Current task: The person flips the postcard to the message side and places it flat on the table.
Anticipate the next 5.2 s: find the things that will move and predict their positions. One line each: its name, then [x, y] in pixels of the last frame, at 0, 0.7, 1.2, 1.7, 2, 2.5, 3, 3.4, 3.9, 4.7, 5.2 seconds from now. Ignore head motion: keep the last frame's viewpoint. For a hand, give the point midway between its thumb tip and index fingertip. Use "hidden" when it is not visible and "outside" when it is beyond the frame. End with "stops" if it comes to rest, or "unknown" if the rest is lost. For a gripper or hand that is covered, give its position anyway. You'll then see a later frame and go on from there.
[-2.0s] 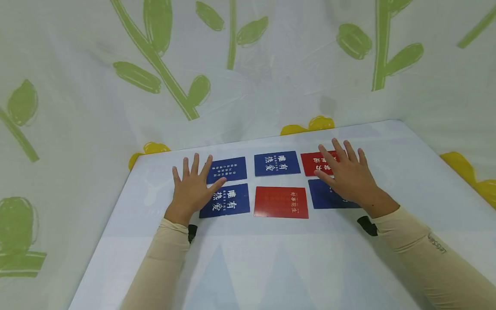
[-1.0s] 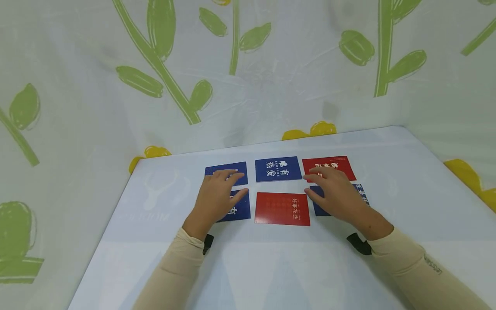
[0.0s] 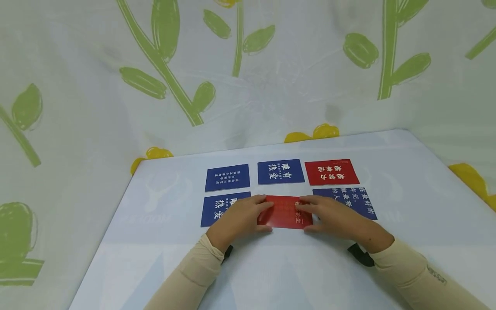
red postcard with small lettering and white back: [285, 212] [285, 212] [285, 212] [285, 212] [285, 212] [285, 210] [285, 210] [285, 209] [285, 207] [283, 203] [284, 202]
left hand: [272, 219] [271, 220] [270, 220] [270, 220] [271, 219] [271, 217] [272, 217] [271, 217] [270, 217] [263, 209] [261, 206]
right hand: [299, 222] [300, 224] [300, 224] [300, 224] [300, 223] [300, 221] [301, 222] [302, 219] [301, 216] [303, 211] [303, 209]

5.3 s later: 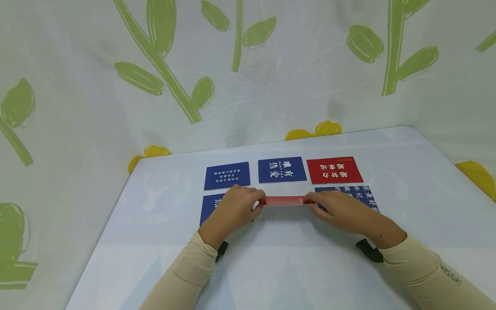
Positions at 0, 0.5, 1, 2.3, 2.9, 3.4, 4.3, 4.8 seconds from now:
left hand: [262, 206] [262, 205] [263, 204] [262, 194] [263, 197] [264, 198] [265, 199] [265, 204]
right hand: [305, 208] [306, 209] [309, 207] [307, 196] [307, 195] [305, 197] [300, 218] [302, 223]

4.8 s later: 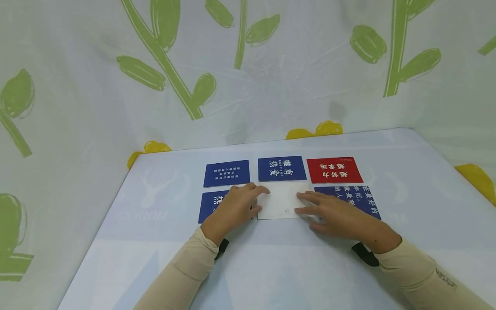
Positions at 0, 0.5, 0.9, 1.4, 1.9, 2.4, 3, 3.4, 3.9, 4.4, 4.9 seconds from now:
left hand: [265, 202] [263, 206] [260, 202] [230, 210] [223, 212] [224, 211] [224, 214] [221, 213] [222, 212] [223, 210] [213, 209]
right hand: [302, 222] [302, 223] [302, 222] [302, 221] [302, 221] [303, 221] [303, 219] [290, 215] [251, 210] stops

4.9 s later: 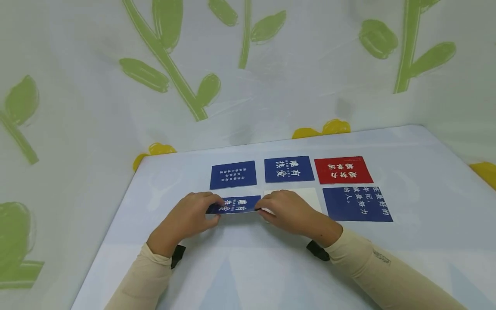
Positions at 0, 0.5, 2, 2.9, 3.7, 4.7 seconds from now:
left hand: [220, 213] [213, 208] [213, 196] [218, 198] [223, 203] [229, 211]
right hand: [255, 214] [256, 208] [254, 199] [255, 227] stops

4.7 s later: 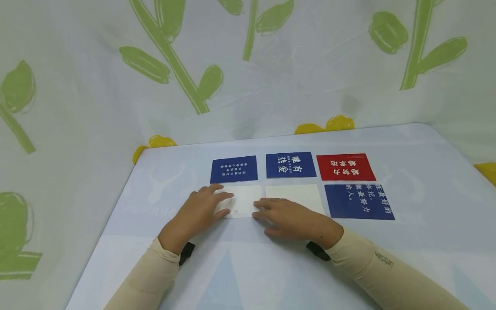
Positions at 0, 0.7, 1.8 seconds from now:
right hand: [257, 226] [260, 219] [344, 208]

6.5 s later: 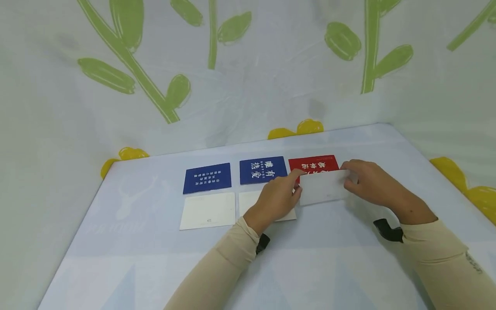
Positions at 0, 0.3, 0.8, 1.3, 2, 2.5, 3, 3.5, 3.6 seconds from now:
blue postcard with lines of white text and white back: [325, 187] [325, 189] [325, 194] [325, 196] stops
left hand: [303, 184] [304, 183] [305, 191] [306, 204] [306, 208] stops
right hand: [343, 177] [341, 177] [334, 184] [333, 187] [334, 192] [333, 181] [323, 175] stops

